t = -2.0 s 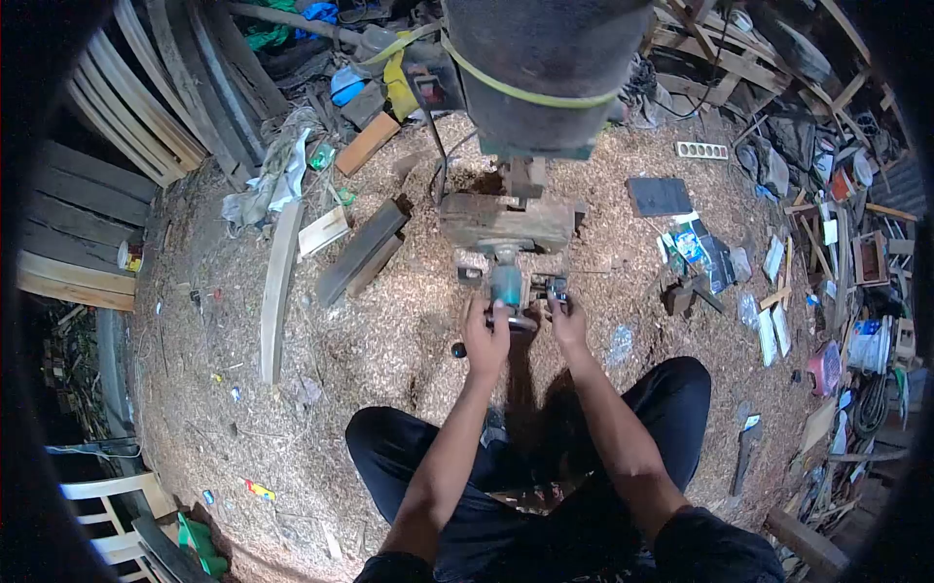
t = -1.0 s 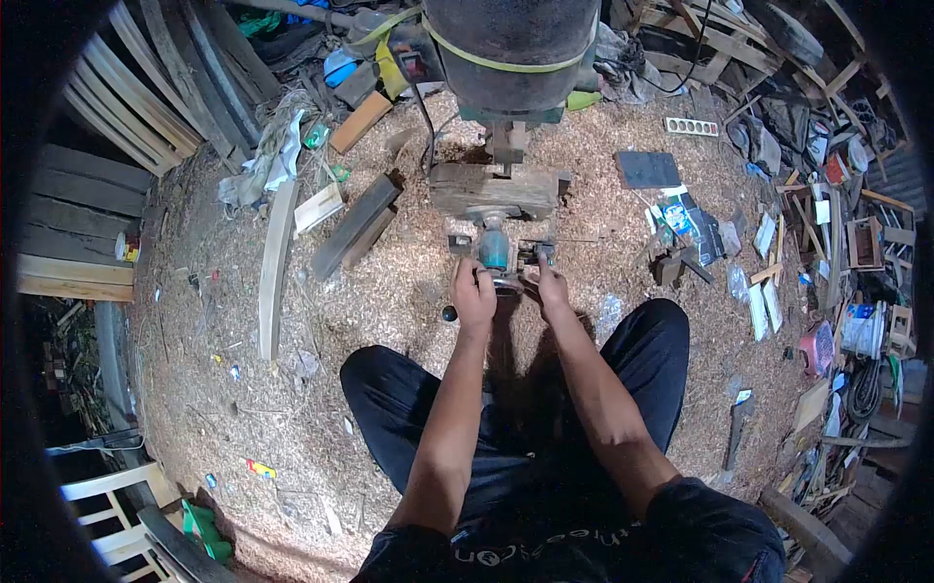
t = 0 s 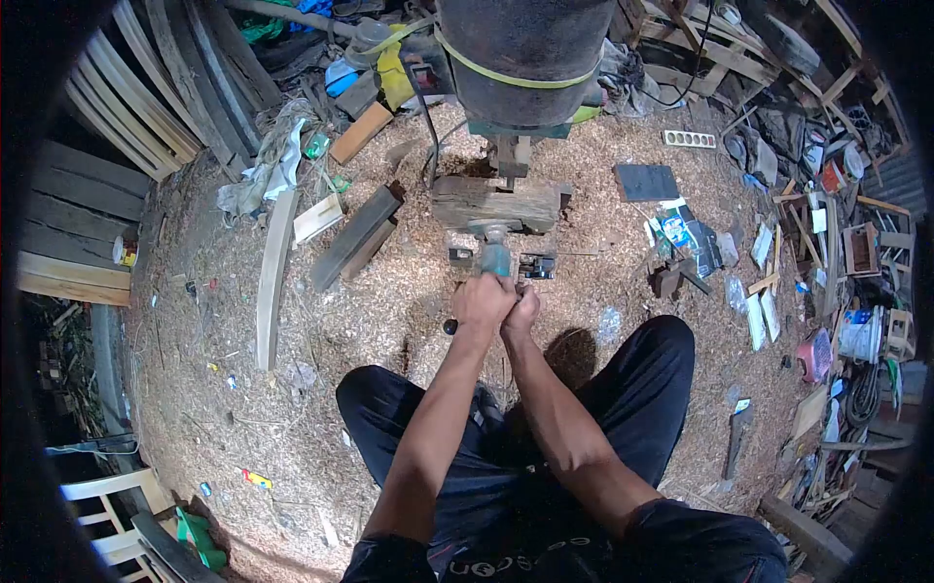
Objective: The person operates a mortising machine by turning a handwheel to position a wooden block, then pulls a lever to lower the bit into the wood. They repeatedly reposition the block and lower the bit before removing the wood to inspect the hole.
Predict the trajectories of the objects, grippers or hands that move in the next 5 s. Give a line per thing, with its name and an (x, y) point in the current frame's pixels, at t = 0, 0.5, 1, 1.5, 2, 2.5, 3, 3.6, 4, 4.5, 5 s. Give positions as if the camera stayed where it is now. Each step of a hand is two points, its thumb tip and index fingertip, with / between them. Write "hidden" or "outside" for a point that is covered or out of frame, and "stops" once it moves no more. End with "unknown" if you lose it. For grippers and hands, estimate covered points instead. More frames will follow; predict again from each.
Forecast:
wooden block with mortise hole: (496, 206) (496, 206) (496, 206) (496, 206) (496, 206) (496, 206) (496, 206) (521, 204) (550, 204) (555, 207) (607, 218)
left hand: (500, 276)/(490, 284) (494, 272)/(489, 282) (498, 277)/(493, 271) (509, 272)/(499, 265) (475, 289)/(478, 279) (511, 304)/(506, 281) (417, 215)/(421, 213) (470, 208)/(470, 205) (508, 212)/(504, 198) (539, 234)/(500, 201) (565, 258)/(551, 232)
right hand: (526, 283)/(508, 294) (523, 289)/(508, 293) (530, 290)/(500, 287) (532, 294)/(507, 294) (536, 297)/(526, 296) (528, 302)/(517, 312) (556, 252)/(568, 248) (574, 210)/(580, 211) (602, 204)/(608, 209) (606, 194)/(618, 205) (668, 205)/(677, 196)

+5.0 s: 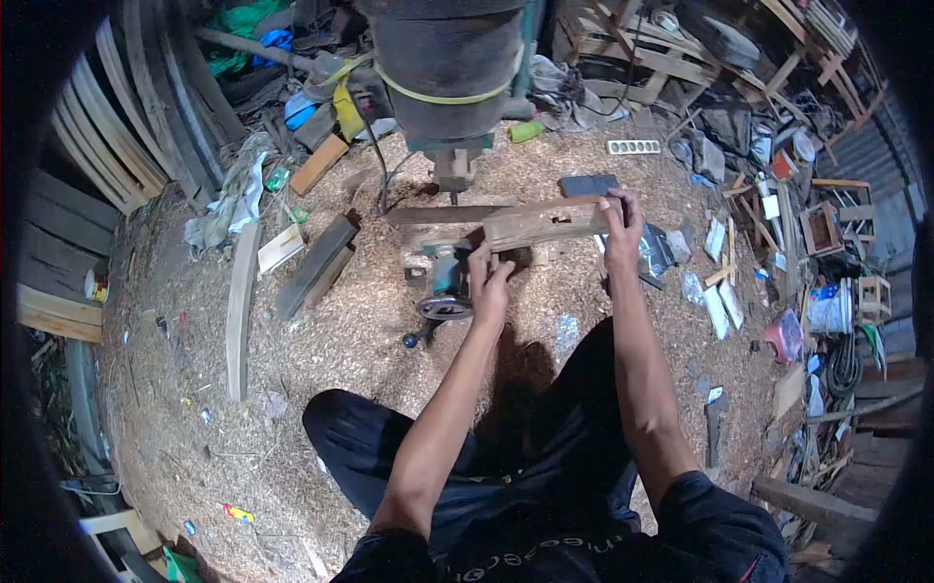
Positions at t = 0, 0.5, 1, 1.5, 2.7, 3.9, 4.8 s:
wooden block with mortise hole: (547, 223) (519, 294) (496, 440) (535, 490) (560, 565) (507, 452) (502, 390)
left hand: (508, 263)/(494, 240) (457, 350)/(408, 313) (414, 445)/(342, 423) (444, 491)/(352, 479) (443, 557)/(348, 549) (407, 454)/(363, 409) (435, 413)/(408, 371)
right hand: (601, 203)/(611, 194) (623, 250)/(624, 228) (638, 383)/(649, 341) (681, 413)/(692, 368) (710, 476)/(728, 415) (628, 375)/(601, 357) (555, 394)/(582, 339)

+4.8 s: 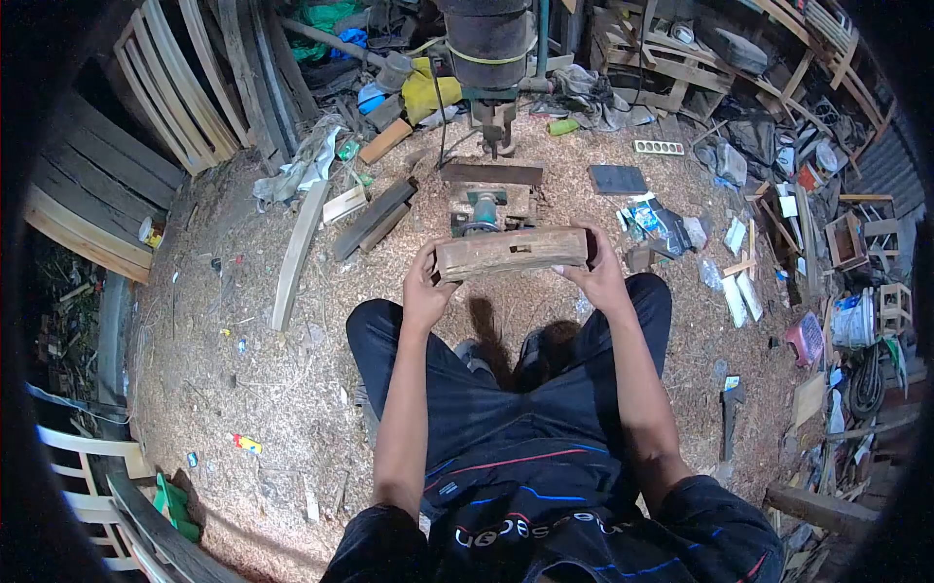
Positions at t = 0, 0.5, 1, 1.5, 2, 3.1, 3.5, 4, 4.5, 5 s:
wooden block with mortise hole: (512, 252) (536, 209) (553, 181) (550, 178) (546, 173) (555, 174) (549, 173) (543, 172) (534, 173) (496, 172)
left hand: (459, 283)/(444, 240) (481, 228)/(474, 192) (493, 194)/(482, 174) (489, 207)/(485, 184) (488, 205)/(490, 181) (463, 214)/(458, 216) (502, 210)/(489, 203) (521, 225)/(511, 215) (524, 223)/(503, 207) (514, 229)/(495, 208)
right hand: (556, 270)/(577, 225) (574, 234)/(587, 204) (582, 204)/(595, 183) (581, 201)/(590, 178) (575, 193)/(590, 170) (587, 197)/(602, 177) (581, 192)/(596, 173) (573, 191)/(587, 170) (561, 188)/(577, 165) (526, 186)/(540, 164)

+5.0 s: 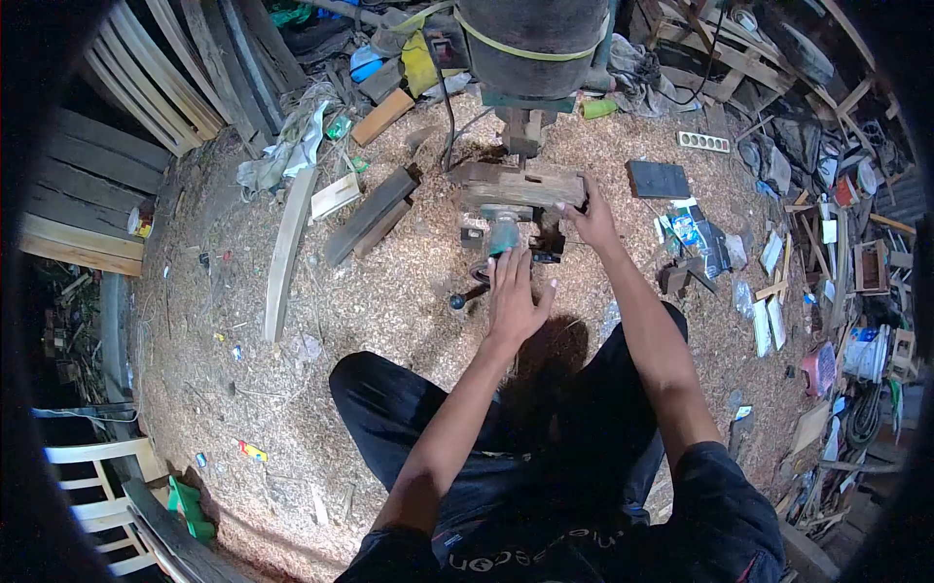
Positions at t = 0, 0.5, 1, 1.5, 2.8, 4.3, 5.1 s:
lever with black ball knob: (460, 300) (460, 300) (460, 300) (483, 291) (457, 306) (517, 311) (523, 310)
left hand: (544, 280)/(521, 249) (508, 275)/(486, 248) (502, 265)/(484, 256) (472, 264)/(457, 248) (488, 264)/(467, 240) (529, 323)/(519, 317) (482, 264)/(487, 255)
right hand: (560, 206)/(579, 175) (560, 202)/(584, 173) (563, 220)/(587, 203) (532, 280)/(529, 271) (541, 261)/(532, 258) (543, 275)/(525, 277) (558, 258)/(537, 258)

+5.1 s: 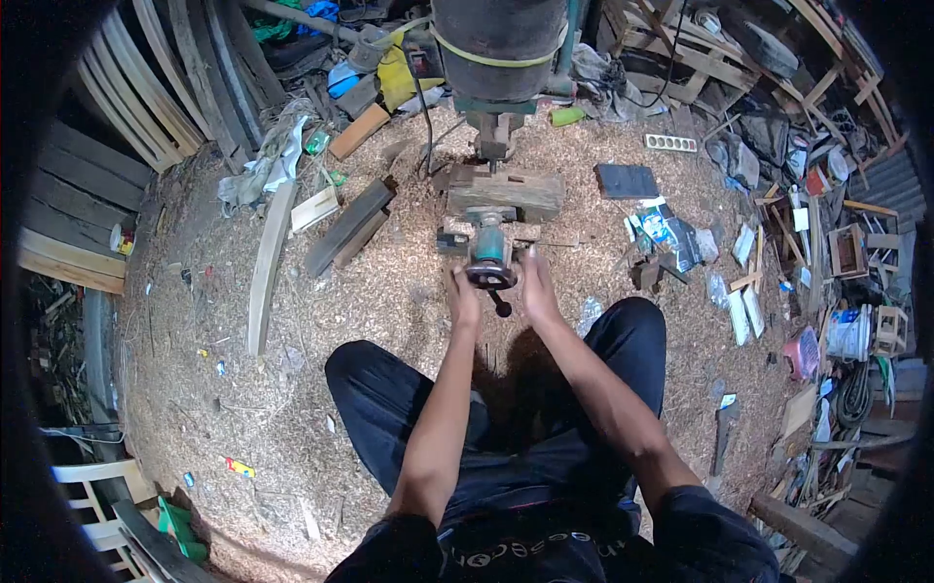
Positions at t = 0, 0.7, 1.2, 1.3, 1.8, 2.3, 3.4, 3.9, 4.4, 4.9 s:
metal handwheel: (490, 275) (492, 271) (491, 270) (486, 271) (494, 277) (486, 275) (489, 281) (488, 279) (490, 302) (490, 302)
left hand: (458, 264)/(463, 257) (476, 249)/(460, 234) (467, 233)/(457, 230) (458, 238)/(455, 234) (466, 223)/(462, 225) (454, 231)/(453, 232) (514, 314)/(464, 268) (497, 310)/(461, 264) (464, 283)/(455, 258) (455, 269)/(447, 246)
right hand: (529, 254)/(510, 256) (518, 248)/(499, 255) (502, 253)/(509, 271) (491, 247)/(508, 264) (518, 241)/(508, 255) (505, 237)/(509, 237) (527, 307)/(536, 297) (531, 321)/(543, 303) (528, 283)/(541, 257) (551, 268)/(559, 237)

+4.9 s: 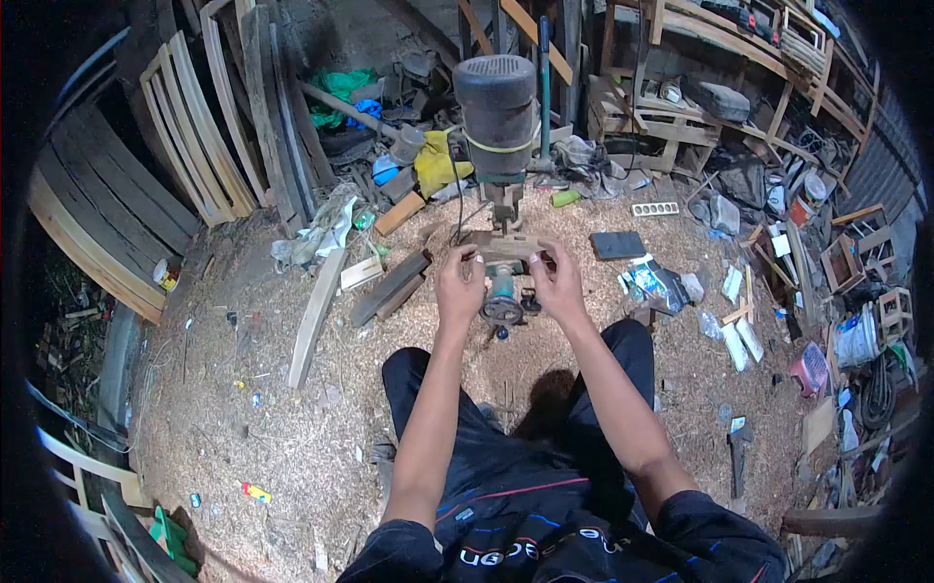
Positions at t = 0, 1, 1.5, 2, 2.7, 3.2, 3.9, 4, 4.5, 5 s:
lever with black ball knob: (502, 334) (502, 334) (508, 328) (453, 333) (448, 334) (451, 331) (470, 325) stops
left hand: (478, 261)/(474, 249) (486, 320)/(477, 304) (508, 330)/(483, 290) (490, 328)/(482, 291) (473, 327)/(483, 287) (474, 329)/(480, 287) (462, 209)/(448, 192) (457, 179)/(444, 166) (449, 153)/(438, 156) (495, 64)/(485, 55)
right hand: (534, 260)/(538, 244) (507, 311)/(515, 307) (515, 321)/(519, 291) (514, 315)/(513, 299) (512, 310)/(508, 298) (511, 311)/(509, 299) (516, 209)/(524, 188) (513, 186)/(522, 165) (517, 162)/(525, 144) (538, 81)/(549, 63)

